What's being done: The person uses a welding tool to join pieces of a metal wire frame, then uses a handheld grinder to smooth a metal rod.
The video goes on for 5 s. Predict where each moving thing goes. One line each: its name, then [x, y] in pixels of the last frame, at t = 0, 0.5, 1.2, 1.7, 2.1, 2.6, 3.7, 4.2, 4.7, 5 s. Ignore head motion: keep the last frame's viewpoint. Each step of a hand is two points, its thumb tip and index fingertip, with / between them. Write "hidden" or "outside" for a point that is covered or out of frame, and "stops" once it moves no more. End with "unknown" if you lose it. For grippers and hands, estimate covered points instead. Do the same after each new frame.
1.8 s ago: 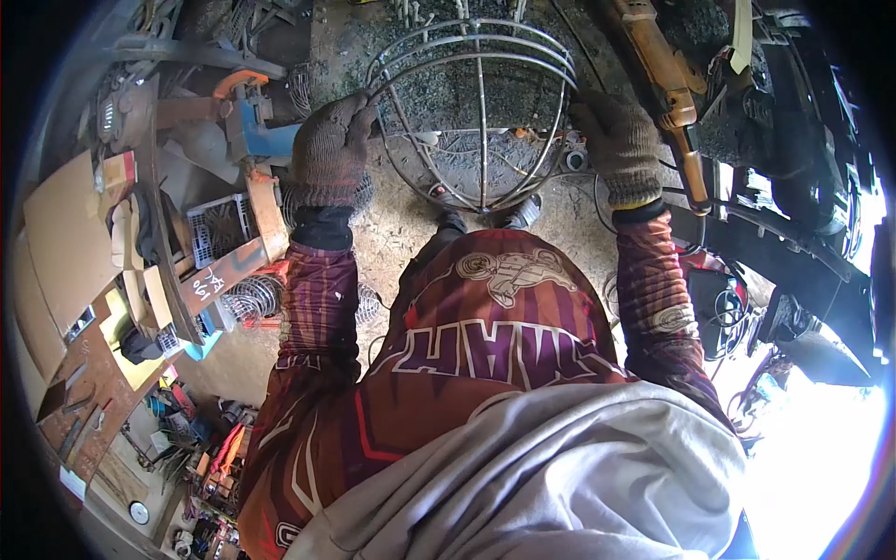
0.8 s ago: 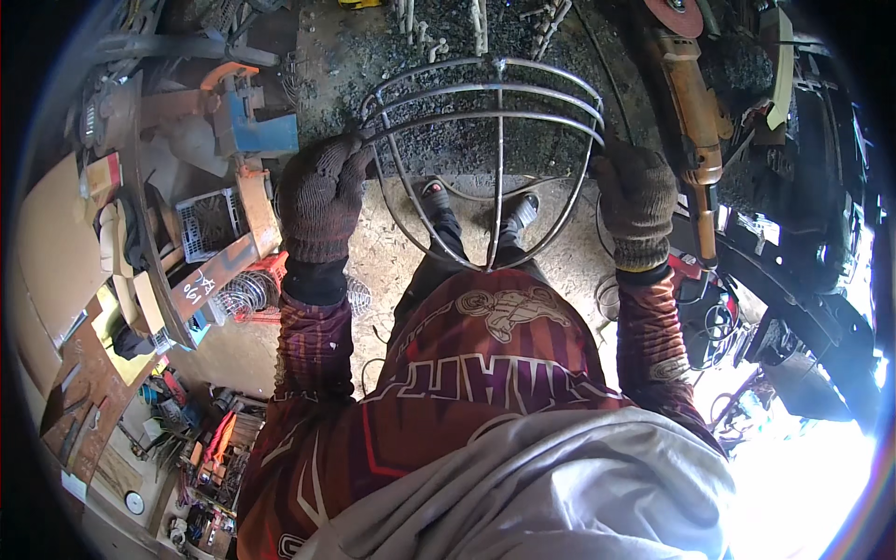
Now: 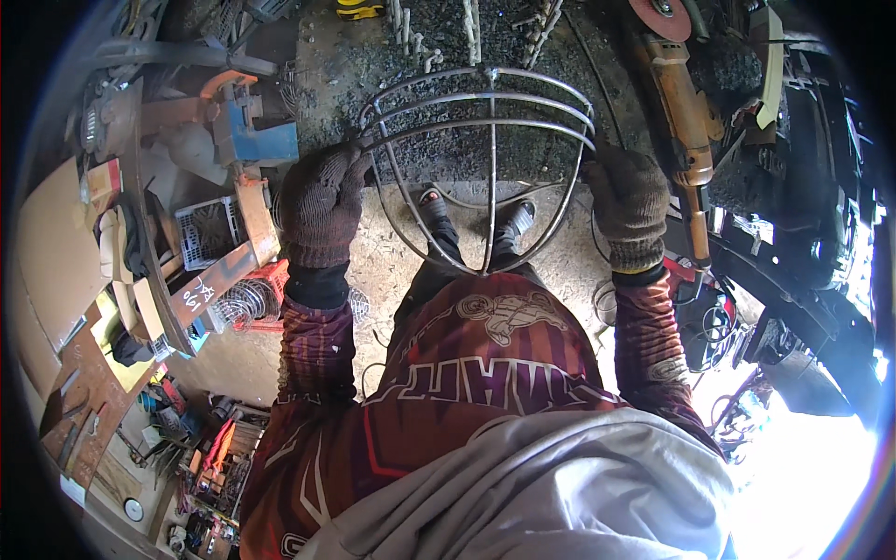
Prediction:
curved metal wire face guard frame: [487, 162] [487, 161] [466, 153] [448, 127] [475, 146] [487, 153] [488, 152] [489, 162] [471, 155] [474, 155]
welding electrode holder with rod: hidden hidden [770, 281] [795, 283] [780, 275] [807, 329] [813, 474] [856, 320] [741, 143] [689, 115]
left hand: [366, 160]/[355, 148] [364, 157]/[354, 145] [352, 147]/[345, 133] [337, 143]/[338, 127] [355, 146]/[356, 130] [365, 144]/[356, 126] [372, 145]/[369, 123] [373, 147]/[371, 130] [360, 150]/[351, 135] [362, 151]/[351, 134]
right hand: [591, 166]/[596, 138] [645, 177]/[649, 155] [744, 284]/[743, 270] [771, 271]/[770, 277] [748, 235]/[756, 244] [819, 309]/[816, 307] [829, 423]/[855, 416] unknown

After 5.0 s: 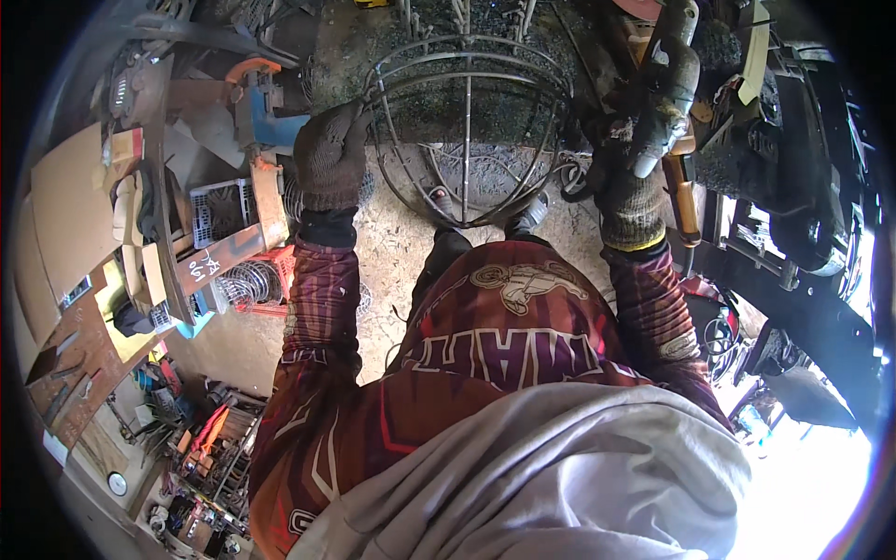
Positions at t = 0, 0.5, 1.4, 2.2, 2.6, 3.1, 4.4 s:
welding electrode holder with rod: [666, 87] [671, 100] [662, 100] [668, 101] [706, 103] [695, 106] [724, 137]
right hand: [624, 120]/[623, 101] [612, 137]/[611, 123] [638, 123]/[675, 84] [622, 127]/[659, 93] [665, 115]/[710, 77] [676, 168]/[647, 149] [696, 187]/[691, 156]

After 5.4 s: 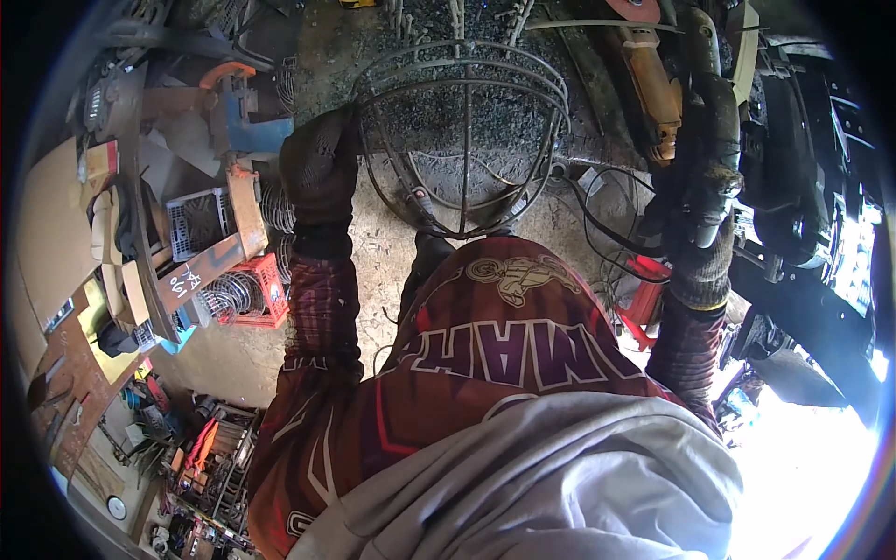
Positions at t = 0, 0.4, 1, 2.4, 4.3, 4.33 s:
welding electrode holder with rod: [714, 123] [717, 124] [713, 120] [692, 121] [654, 116] [654, 116]
right hand: [700, 193]/[681, 165] [698, 180]/[681, 148] [693, 188]/[684, 156] [682, 186]/[673, 155] [683, 175]/[645, 154] [682, 176]/[645, 153]

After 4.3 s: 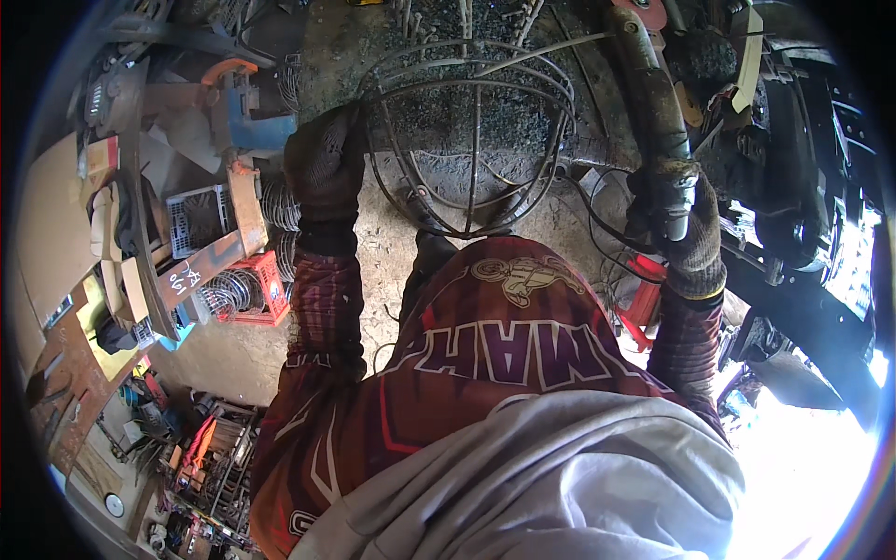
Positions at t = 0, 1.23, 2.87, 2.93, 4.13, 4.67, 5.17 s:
welding electrode holder with rod: [659, 119] [681, 119] [672, 117] [670, 118] [682, 115] [660, 114] [654, 118]
right hand: [686, 179]/[649, 156] [679, 184]/[665, 159] [678, 189]/[654, 164] [673, 187]/[652, 163] [678, 177]/[653, 155] [670, 180]/[650, 157] [644, 189]/[644, 155]

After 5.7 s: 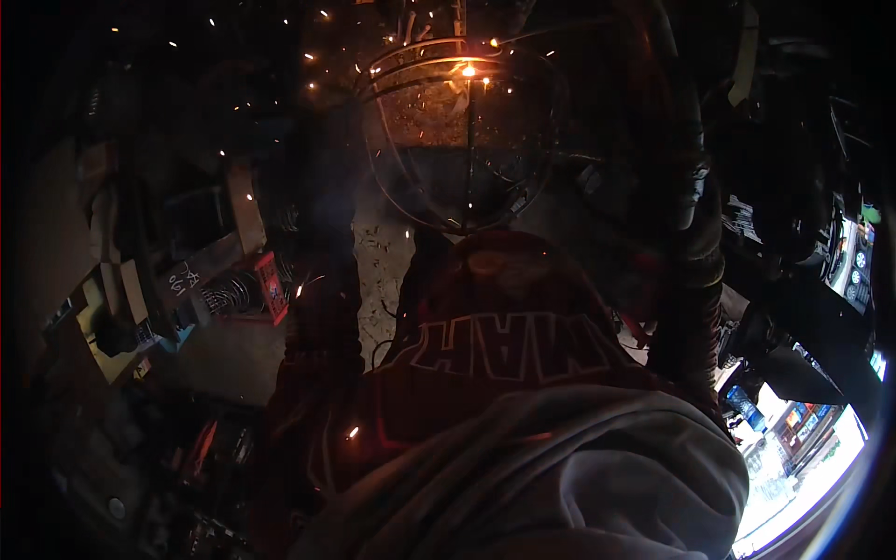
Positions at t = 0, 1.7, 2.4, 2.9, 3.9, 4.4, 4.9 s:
curved metal wire face guard frame: [468, 133] [473, 133] [471, 133] [473, 134] [449, 114] [447, 113] [465, 130]
welding electrode holder with rod: [680, 112] [679, 115] [640, 113] [680, 111] [798, 372] [793, 281] [793, 266]
left hand: [336, 136]/[333, 111] [361, 117]/[354, 105] [356, 109]/[337, 104] [367, 122]/[351, 106] [346, 113]/[336, 96] [358, 126]/[355, 105] [362, 115]/[355, 101]
right hand: [673, 181]/[657, 151] [692, 184]/[662, 159] [668, 174]/[639, 129] [670, 184]/[663, 152] [790, 343]/[804, 353] [800, 258]/[799, 261] [813, 258]/[812, 261]

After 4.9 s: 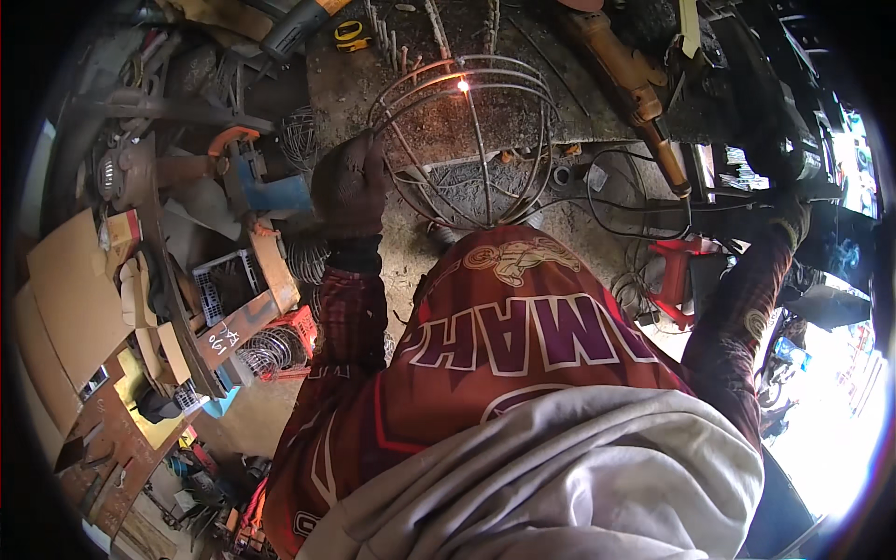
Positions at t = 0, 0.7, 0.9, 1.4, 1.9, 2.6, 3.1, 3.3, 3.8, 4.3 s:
welding electrode holder with rod: [798, 193] [784, 198] stops
large orange angle grinder with red disc: [626, 77] [626, 77] [626, 77] [626, 77] [626, 77] [626, 77] [626, 77] [601, 65] [609, 65] [604, 28]
left hand: [376, 146]/[368, 135] [379, 142]/[371, 130] [380, 145]/[373, 131] [387, 146]/[378, 126] [383, 144]/[374, 128] [376, 147]/[365, 127] [355, 203]/[340, 189] [380, 236]/[375, 225] [418, 260]/[411, 250] [406, 302]/[403, 293]
right hand: [811, 175]/[812, 180] [793, 189]/[797, 191] [652, 138]/[670, 119] [558, 123]/[567, 93] [551, 123]/[565, 99] [549, 124]/[564, 98] [646, 151]/[659, 123] [632, 154]/[639, 128] [631, 150]/[642, 119] [617, 96]/[624, 77]

